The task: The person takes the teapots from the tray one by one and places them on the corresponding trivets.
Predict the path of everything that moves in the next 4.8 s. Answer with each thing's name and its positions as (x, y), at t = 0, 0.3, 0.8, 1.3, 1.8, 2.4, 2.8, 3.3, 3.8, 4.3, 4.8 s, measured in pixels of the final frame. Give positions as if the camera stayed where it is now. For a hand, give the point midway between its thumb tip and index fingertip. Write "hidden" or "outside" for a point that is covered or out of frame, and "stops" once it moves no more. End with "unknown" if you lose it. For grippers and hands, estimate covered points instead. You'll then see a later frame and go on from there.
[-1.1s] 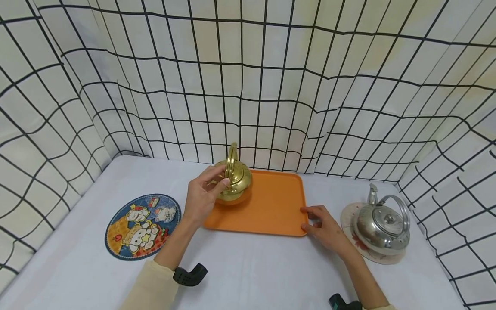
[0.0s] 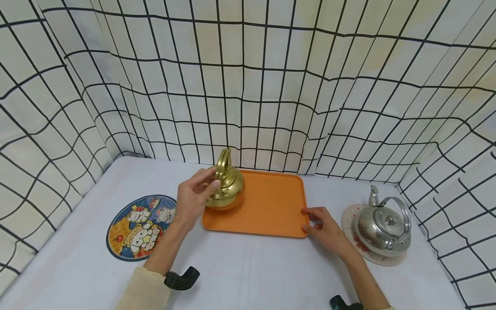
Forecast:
gold teapot: (224, 186) (221, 186) (215, 188) (210, 188) (205, 189) (198, 190) (192, 191) (185, 194) (180, 197) (172, 198) (164, 202)
left hand: (210, 175) (206, 174) (200, 174) (195, 173) (189, 173) (180, 173) (175, 174) (167, 177) (161, 178) (150, 180) (141, 181)

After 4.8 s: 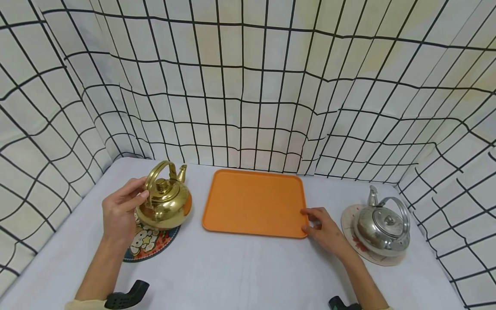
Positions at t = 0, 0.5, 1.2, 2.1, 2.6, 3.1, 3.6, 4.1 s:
gold teapot: (164, 202) (156, 205) (148, 209) (142, 216) (138, 219) stops
left hand: (141, 182) (132, 185) (122, 188) (113, 195) (103, 199) (102, 205) stops

